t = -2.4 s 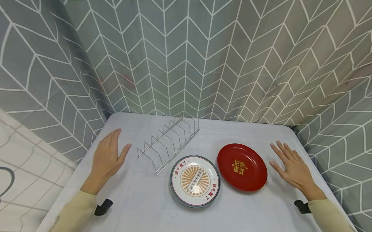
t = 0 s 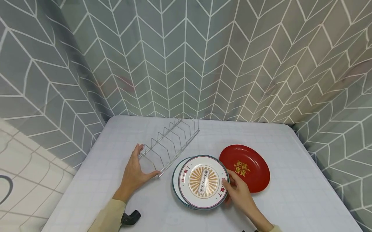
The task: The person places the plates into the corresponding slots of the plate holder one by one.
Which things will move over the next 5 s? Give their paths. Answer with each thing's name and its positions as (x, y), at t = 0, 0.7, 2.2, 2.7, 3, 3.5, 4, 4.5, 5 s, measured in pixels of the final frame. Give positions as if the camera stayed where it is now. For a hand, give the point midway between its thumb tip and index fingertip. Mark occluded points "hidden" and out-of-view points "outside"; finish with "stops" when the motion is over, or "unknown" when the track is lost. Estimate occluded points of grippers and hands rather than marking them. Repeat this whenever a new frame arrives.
white plate with orange sunburst: (203, 181) (211, 174) (177, 129) (173, 135) stops
right hand: (222, 176) (230, 167) (183, 119) (176, 127) (176, 128) (177, 126) (177, 125) (177, 126) (183, 123)

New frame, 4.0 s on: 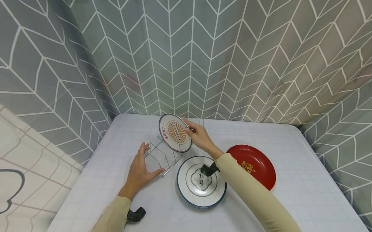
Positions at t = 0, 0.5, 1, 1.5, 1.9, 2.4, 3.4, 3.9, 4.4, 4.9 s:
white plate with flower outline and blue rim: (202, 182) (202, 182) (202, 182) (202, 182) (202, 182) (202, 182) (206, 183) (213, 179) stops
right hand: (182, 124) (182, 125) (189, 122) (210, 153) (215, 162) (221, 162) (216, 171) (220, 163) (223, 163) (222, 161)

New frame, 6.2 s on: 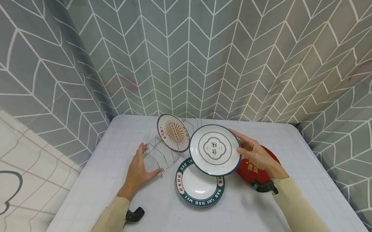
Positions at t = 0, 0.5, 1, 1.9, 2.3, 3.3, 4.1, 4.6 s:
white plate with flower outline and blue rim: (215, 150) (215, 116) (199, 107) (185, 118) stops
right hand: (233, 141) (234, 107) (212, 96) (191, 109) (187, 114) (183, 116) (203, 142) (210, 162)

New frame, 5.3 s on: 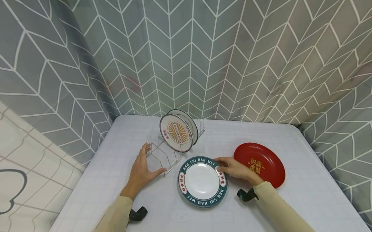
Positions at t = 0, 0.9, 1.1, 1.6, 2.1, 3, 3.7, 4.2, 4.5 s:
teal-rimmed plate with lettering: (202, 181) (202, 181) (204, 179) (210, 171) (210, 166) (214, 157) (213, 100) (199, 110) (196, 115)
right hand: (213, 167) (213, 167) (214, 164) (220, 153) (221, 153) (227, 143) (229, 89) (210, 99) (205, 105)

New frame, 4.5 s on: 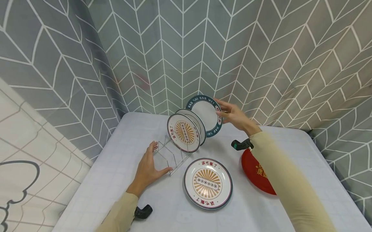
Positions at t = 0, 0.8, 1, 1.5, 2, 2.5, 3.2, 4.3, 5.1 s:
right hand: (215, 106) (204, 113) (203, 113) (202, 113) (203, 112) (216, 125) (221, 157) (216, 167) (218, 165)

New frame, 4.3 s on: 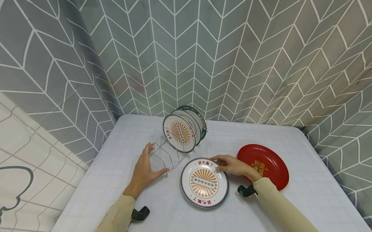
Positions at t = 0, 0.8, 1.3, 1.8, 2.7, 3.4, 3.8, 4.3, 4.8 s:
white plate with orange sunburst: (204, 182) (206, 182) (211, 173) (211, 170) (216, 138) (214, 95) (215, 93) (205, 110) (204, 118)
right hand: (212, 167) (214, 164) (217, 153) (220, 154) (230, 122) (231, 81) (230, 81) (215, 98) (206, 109)

